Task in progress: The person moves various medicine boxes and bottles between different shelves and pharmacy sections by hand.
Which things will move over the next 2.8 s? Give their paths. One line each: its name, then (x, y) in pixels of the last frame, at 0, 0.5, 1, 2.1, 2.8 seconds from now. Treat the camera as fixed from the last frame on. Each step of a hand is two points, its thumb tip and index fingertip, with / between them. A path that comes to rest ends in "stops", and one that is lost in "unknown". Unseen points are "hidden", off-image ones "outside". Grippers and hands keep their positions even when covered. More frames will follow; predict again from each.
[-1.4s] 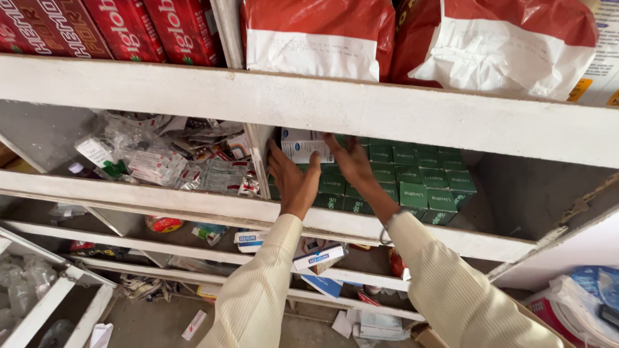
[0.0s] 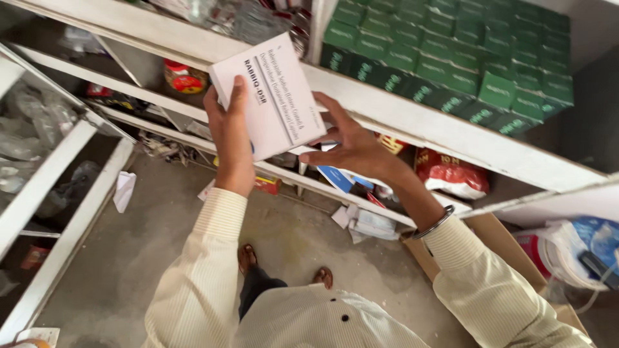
white Rabbiq-DSR medicine box: (269, 96) outside (224, 3) outside outside
left hand: (237, 78)/(223, 73) (172, 0)/outside (198, 46)/(174, 2) (488, 128)/(499, 88) (482, 110)/(497, 88)
right hand: (302, 155)/(311, 90) (198, 42)/(223, 7) (228, 53)/(263, 28) (510, 121)/(531, 91) (493, 141)/(519, 107)

